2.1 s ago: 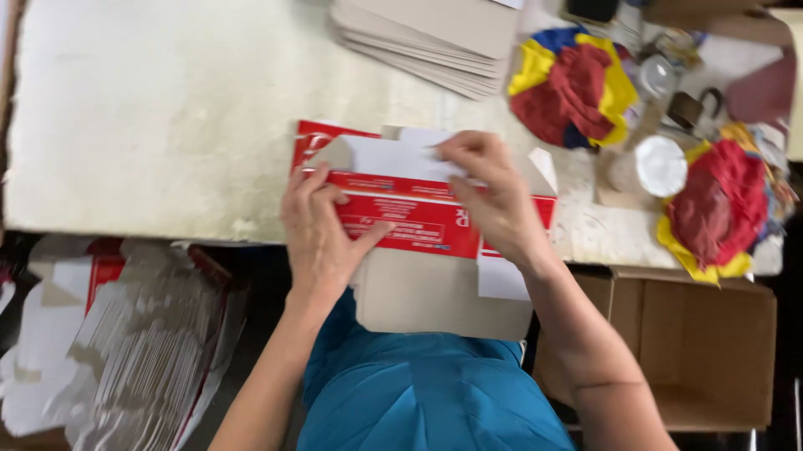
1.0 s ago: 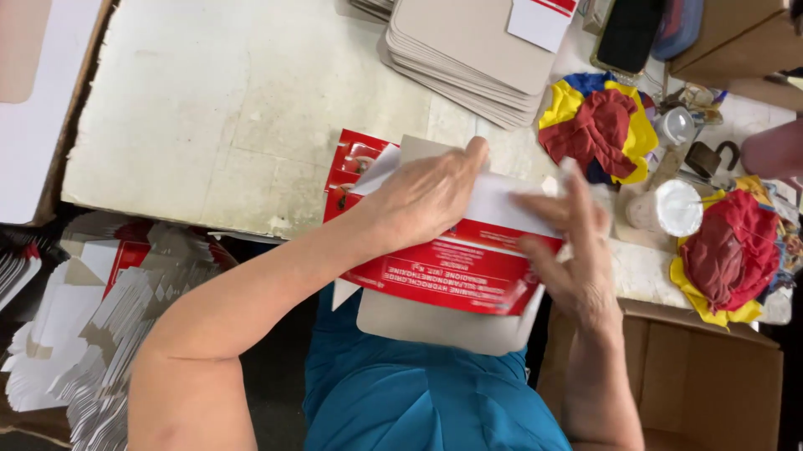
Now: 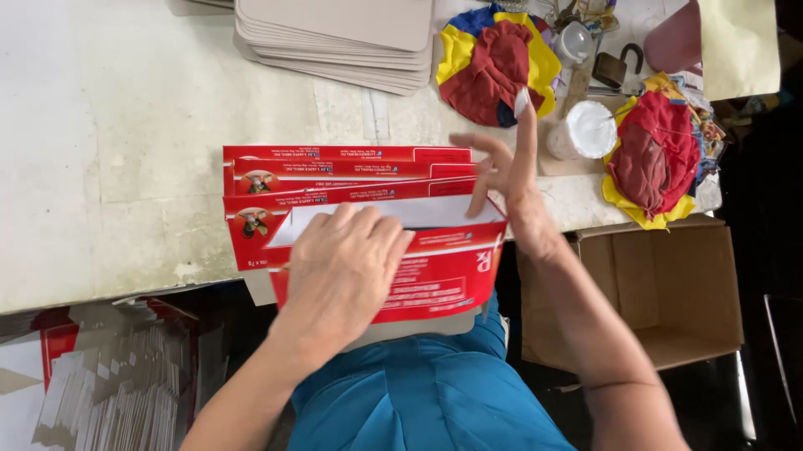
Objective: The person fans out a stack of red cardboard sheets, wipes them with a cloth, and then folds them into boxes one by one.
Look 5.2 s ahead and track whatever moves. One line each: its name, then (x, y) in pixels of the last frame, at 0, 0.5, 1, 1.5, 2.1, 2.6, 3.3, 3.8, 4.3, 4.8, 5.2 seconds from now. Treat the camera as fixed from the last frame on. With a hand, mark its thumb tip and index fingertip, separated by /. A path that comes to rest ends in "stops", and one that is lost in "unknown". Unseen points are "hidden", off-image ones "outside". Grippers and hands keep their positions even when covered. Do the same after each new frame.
red and white cardboard carton: (399, 267) (353, 246) (240, 233) stops
red and white cardboard carton: (339, 19) (339, 19) outside (356, 242) (366, 245) (365, 230) (390, 222) (386, 221) (370, 223) (340, 231) (371, 238)
left hand: (401, 234)/(385, 234) (318, 197)/(344, 143) (309, 191)/(315, 140) (206, 178)/(251, 133) (294, 188)/(300, 169) (250, 195)/(270, 181) (345, 237)/(261, 172) (341, 240)/(273, 179) (346, 230)/(279, 206) (343, 230)/(292, 187) (375, 154)/(379, 105)
right hand: (492, 172)/(532, 97) (394, 38)/outside outside (452, 163)/(476, 83) (511, 118)/(571, 65) (484, 174)/(528, 122) (464, 171)/(510, 105) (522, 157)/(501, 144) (365, 173)/(325, 154) (424, 179)/(443, 120) (473, 174)/(542, 113)

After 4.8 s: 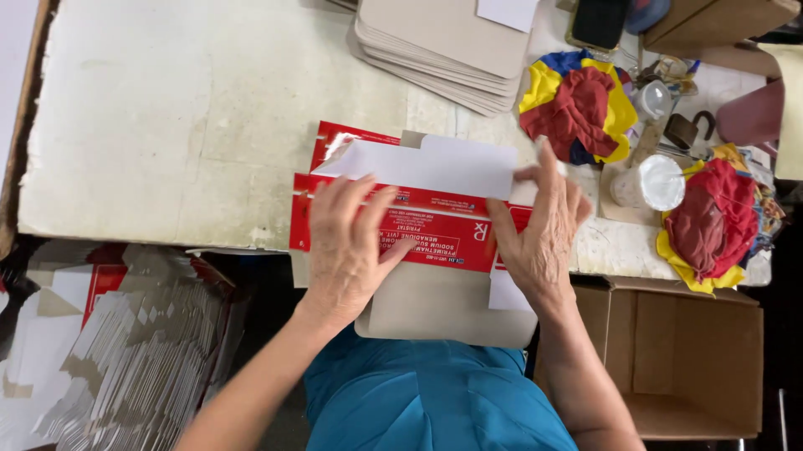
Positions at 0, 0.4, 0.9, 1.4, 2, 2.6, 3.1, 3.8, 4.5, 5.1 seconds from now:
red and white cardboard carton: (420, 232) (452, 245) (484, 261) (480, 266) (446, 260) (428, 249) stops
red, yellow and blue cloth pad: (577, 108) (577, 108) (577, 108) (577, 108) (577, 108) (577, 108) (532, 205) (582, 131) (583, 92) (583, 92)
left hand: (411, 231)/(384, 181) (465, 165)/(480, 120) (512, 270)/(488, 273) (505, 249)/(482, 246) (454, 241)/(420, 222) (452, 251)/(456, 196) (453, 247)/(455, 207) (454, 246)/(458, 190) (460, 245)/(461, 178) (455, 249)/(456, 183)
right hand: (497, 198)/(537, 146) (554, 203)/(640, 158) (489, 199)/(481, 98) (631, 206)/(641, 129) (540, 197)/(601, 128) (562, 124)/(612, 77) (540, 224)/(555, 162) (611, 130)/(668, 95) (506, 288)/(501, 277) (504, 290)/(503, 276)

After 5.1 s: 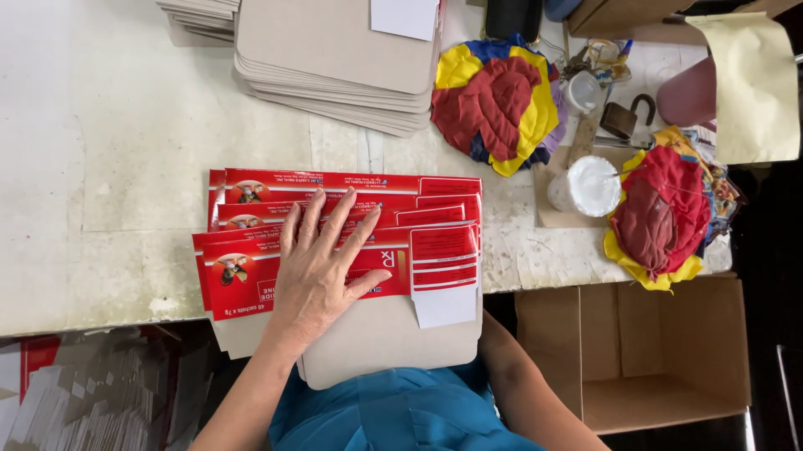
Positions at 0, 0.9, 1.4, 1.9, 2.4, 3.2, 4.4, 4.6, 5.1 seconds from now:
red and white cardboard carton: (336, 40) (336, 40) (336, 40) (331, 35) (328, 276) (367, 305) (366, 258) (368, 254) (372, 266)
left hand: (391, 278)/(378, 213) (389, 275)/(371, 206) (389, 270)/(381, 224) (365, 264)/(367, 234) (185, 218)/(259, 179) (283, 232)/(295, 247) (335, 274)/(247, 216) (339, 276)/(252, 214) (339, 273)/(258, 213)
right hand: (475, 297)/(475, 282) (476, 307)/(484, 288) (436, 118)/(483, 28) outside (437, 225)/(472, 144) (503, 205)/(537, 164) (597, 195)/(579, 175) (584, 194)/(585, 166) (510, 192)/(494, 176)

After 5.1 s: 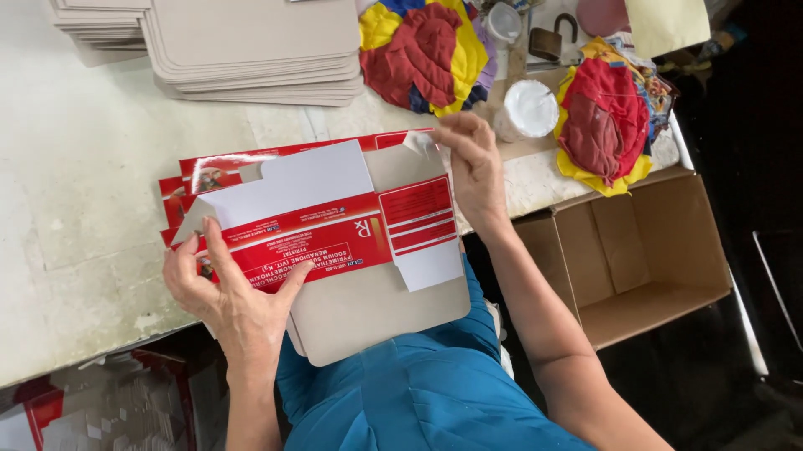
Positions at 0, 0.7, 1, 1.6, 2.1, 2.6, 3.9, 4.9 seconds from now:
red and white cardboard carton: (329, 248) (319, 257) (304, 264) (322, 282) (339, 278) (326, 278) (328, 266) (314, 270)
left hand: (310, 268)/(209, 227) (308, 262)/(232, 257) (316, 263)/(255, 216) (350, 287)/(327, 268) (369, 250)/(344, 247) (315, 249)/(308, 246) (344, 261)/(325, 212) (324, 258)/(327, 222)
right hand: (454, 149)/(434, 137) (291, 211)/(242, 212) (382, 209)/(399, 149) (379, 247)/(351, 159) (377, 201)/(296, 123) (431, 196)/(467, 125) (414, 216)/(415, 175) outside

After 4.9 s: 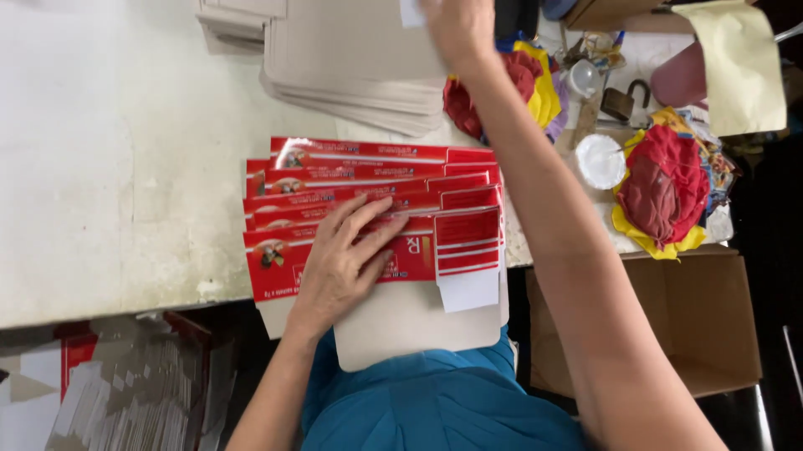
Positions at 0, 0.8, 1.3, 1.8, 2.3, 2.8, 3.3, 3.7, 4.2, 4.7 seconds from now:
red and white cardboard carton: (358, 38) (385, 235) (392, 255) (400, 275) (401, 249) (394, 253) (398, 252) (388, 254) (388, 268) (401, 277)
left hand: (393, 257)/(405, 223) (251, 256)/(280, 213) (286, 277)/(302, 214) (259, 253)/(292, 235) (285, 234)/(264, 201) (363, 271)/(292, 215) (364, 268)/(285, 223) (363, 260)/(295, 234) (355, 243)/(383, 190) (432, 284)/(400, 271)
right hand: (444, 15)/(452, 4) (459, 177)/(499, 97) (506, 154)/(549, 92) (534, 205)/(548, 159) (457, 220)/(514, 163) (537, 186)/(555, 153) (540, 202)/(522, 192) (342, 205)/(278, 191) (482, 234)/(542, 187) (453, 295)/(452, 198)

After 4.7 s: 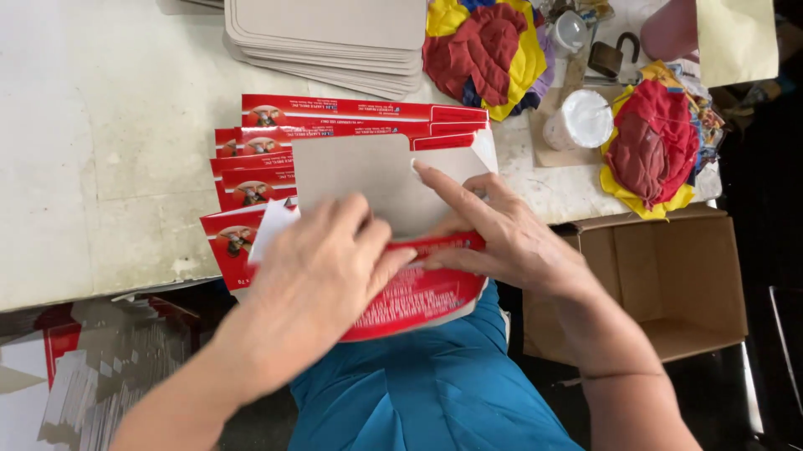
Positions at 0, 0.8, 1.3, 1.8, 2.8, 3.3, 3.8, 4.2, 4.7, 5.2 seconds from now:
red and white cardboard carton: (376, 251) (386, 260) (359, 235) (348, 240) (348, 240) hidden hidden hidden hidden hidden
red and white cardboard carton: (326, 21) (326, 21) (326, 21) (353, 79) (420, 222) (353, 225) (370, 220) (377, 226) (379, 221) (385, 219)
left hand: (408, 256)/(374, 244) (393, 244)/(380, 240) (333, 210)/(353, 162) (291, 197)/(291, 152) (322, 197)/(312, 173) (190, 211)/(211, 182) (338, 238)/(257, 171) (343, 236)/(265, 178) stops
right hand: (433, 268)/(427, 167) (520, 189)/(545, 102) (387, 19)/outside unknown

